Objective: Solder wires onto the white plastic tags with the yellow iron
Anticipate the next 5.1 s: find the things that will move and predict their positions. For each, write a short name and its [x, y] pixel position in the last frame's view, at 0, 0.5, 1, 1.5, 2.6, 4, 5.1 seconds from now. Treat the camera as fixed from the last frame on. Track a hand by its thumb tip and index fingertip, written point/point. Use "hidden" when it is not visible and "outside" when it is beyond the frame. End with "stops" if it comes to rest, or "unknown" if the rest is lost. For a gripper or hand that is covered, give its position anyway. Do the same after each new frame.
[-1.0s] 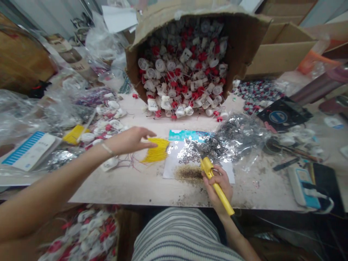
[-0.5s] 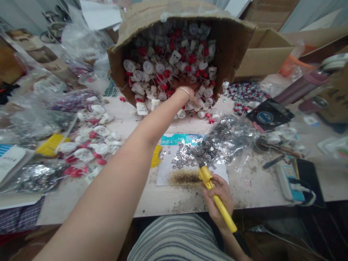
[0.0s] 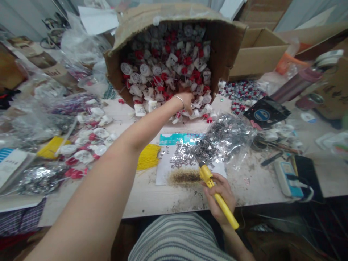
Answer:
yellow soldering iron: [215, 191] [223, 193] [226, 195] [227, 193] [215, 186] [204, 192] [227, 227]
white plastic tag with red cap: hidden hidden hidden [170, 119] [185, 182] [186, 183] [189, 180]
right hand: [206, 190]/[209, 195] [215, 192]/[218, 197] [218, 193]/[221, 199] [216, 189]/[220, 195] [207, 186]/[211, 191] [195, 191]/[200, 194] [222, 227]/[218, 211]

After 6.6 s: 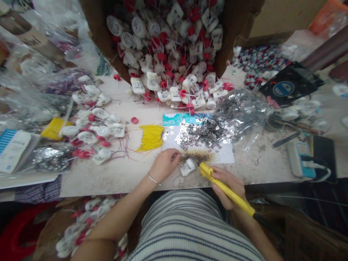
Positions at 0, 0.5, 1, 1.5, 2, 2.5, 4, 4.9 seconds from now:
yellow soldering iron: [221, 185] [219, 184] [220, 184] [199, 172] [223, 164] [203, 158] [236, 197] [233, 203]
left hand: [179, 156]/[180, 158] [181, 155]/[181, 157] [181, 155]/[181, 158] [181, 155]/[179, 160] [186, 160]/[185, 164] [161, 143]/[159, 140] [194, 155]/[193, 159] [193, 156]/[192, 161]
right hand: [215, 186]/[212, 174] [214, 185]/[208, 173] [215, 184]/[209, 173] [195, 172]/[195, 175] [215, 162]/[213, 161] [202, 161]/[197, 157] [229, 195]/[230, 185] [228, 200]/[226, 189]

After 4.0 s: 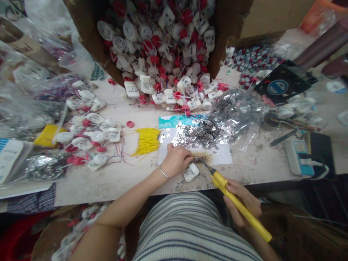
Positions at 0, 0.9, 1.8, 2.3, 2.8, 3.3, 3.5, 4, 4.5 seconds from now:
yellow soldering iron: [234, 199] [231, 206] [212, 174] [209, 165] [205, 169] [200, 172] [212, 174] [232, 211] [233, 214]
white plastic tag with red cap: [191, 173] [191, 173] [191, 173] [193, 165] [195, 163] [192, 163] stops
left hand: [191, 157]/[191, 162] [190, 158]/[190, 163] [193, 162]/[194, 162] [188, 182]/[191, 181] [187, 169]/[189, 170] [187, 168]/[190, 169] [185, 171]/[188, 171] [185, 170]/[188, 173] [185, 171]/[187, 176]
right hand: [227, 197]/[228, 187] [227, 203]/[223, 192] [199, 173]/[204, 175] [199, 164]/[203, 167] [190, 170]/[197, 170] [195, 170]/[194, 173] [204, 173]/[206, 168] [228, 211]/[223, 199] [228, 212]/[219, 200]

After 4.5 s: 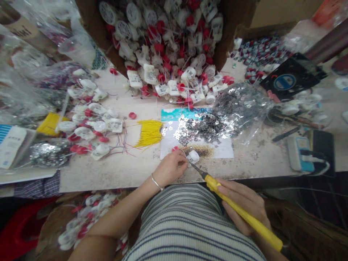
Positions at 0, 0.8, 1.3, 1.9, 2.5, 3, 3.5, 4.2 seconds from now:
yellow soldering iron: [233, 204] [205, 168] [210, 160] [215, 169] [223, 163] [203, 165] [213, 160] [208, 161]
white plastic tag with red cap: [193, 157] [189, 165] hidden hidden hidden hidden hidden hidden
white plastic tag with red cap: [173, 88] [173, 88] [173, 88] [175, 89] [165, 141] [188, 156] [190, 155] [188, 152]
left hand: [186, 163]/[188, 168] [193, 173]/[194, 152] [125, 194]/[127, 185] [174, 96]/[178, 84] [183, 149]/[167, 145] [166, 152]/[167, 150] [198, 177]/[197, 178] [181, 159]/[182, 160]
right hand: [228, 202]/[220, 190] [196, 165]/[199, 169] [202, 158]/[203, 162] [206, 165]/[208, 170] [213, 159]/[216, 164] [197, 164]/[195, 166] [205, 157]/[205, 160] [200, 160]/[202, 155]

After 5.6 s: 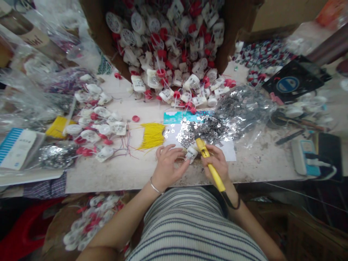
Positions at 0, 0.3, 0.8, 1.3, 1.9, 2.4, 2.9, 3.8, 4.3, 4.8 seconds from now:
yellow soldering iron: [208, 163] [205, 164] [221, 183] [222, 186] [201, 171] [219, 157] [221, 166] [236, 192] [228, 189] [236, 190]
white plastic tag with red cap: [191, 153] [193, 161] [191, 165] [191, 168] [190, 168] [194, 168] stops
left hand: [187, 161]/[185, 158] [185, 156]/[187, 156] [184, 156]/[185, 157] [185, 155]/[184, 158] [186, 155]/[186, 158] [172, 143]/[172, 143] [155, 131]/[156, 132] [198, 148]/[198, 151] [197, 149]/[196, 152] [196, 151]/[196, 153]
right hand: [203, 160]/[201, 164] [198, 162]/[198, 164] [217, 183]/[213, 172] [219, 186]/[212, 175] [196, 171]/[192, 172] [216, 159]/[212, 154] [213, 163]/[215, 157] [230, 190]/[235, 179] [223, 188]/[222, 178] [229, 187]/[235, 178]

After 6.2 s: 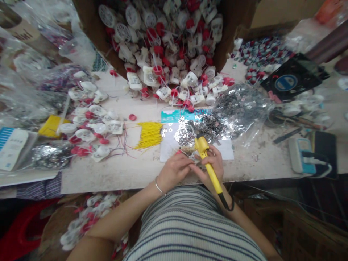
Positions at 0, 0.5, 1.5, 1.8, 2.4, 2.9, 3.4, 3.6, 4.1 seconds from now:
yellow soldering iron: [207, 162] [204, 168] [233, 212] [232, 217] [209, 177] [202, 172] [209, 165] [209, 168] [220, 171]
white plastic tag with red cap: [197, 157] [196, 161] [194, 166] [195, 166] [194, 167] [186, 170] hidden hidden hidden
left hand: [192, 164]/[196, 164] [192, 164]/[195, 164] [187, 170]/[189, 173] [187, 170]/[189, 175] [186, 169]/[188, 175] [190, 177]/[191, 156] [113, 186]/[111, 178] [149, 152]/[148, 146] [192, 94]/[186, 92]
right hand: [193, 166]/[202, 165] [199, 166]/[197, 170] [229, 212]/[220, 199] [228, 212]/[217, 200] [203, 175]/[201, 177] [193, 171]/[195, 173] [200, 163]/[202, 167] [201, 165]/[202, 169] [211, 165]/[212, 170]

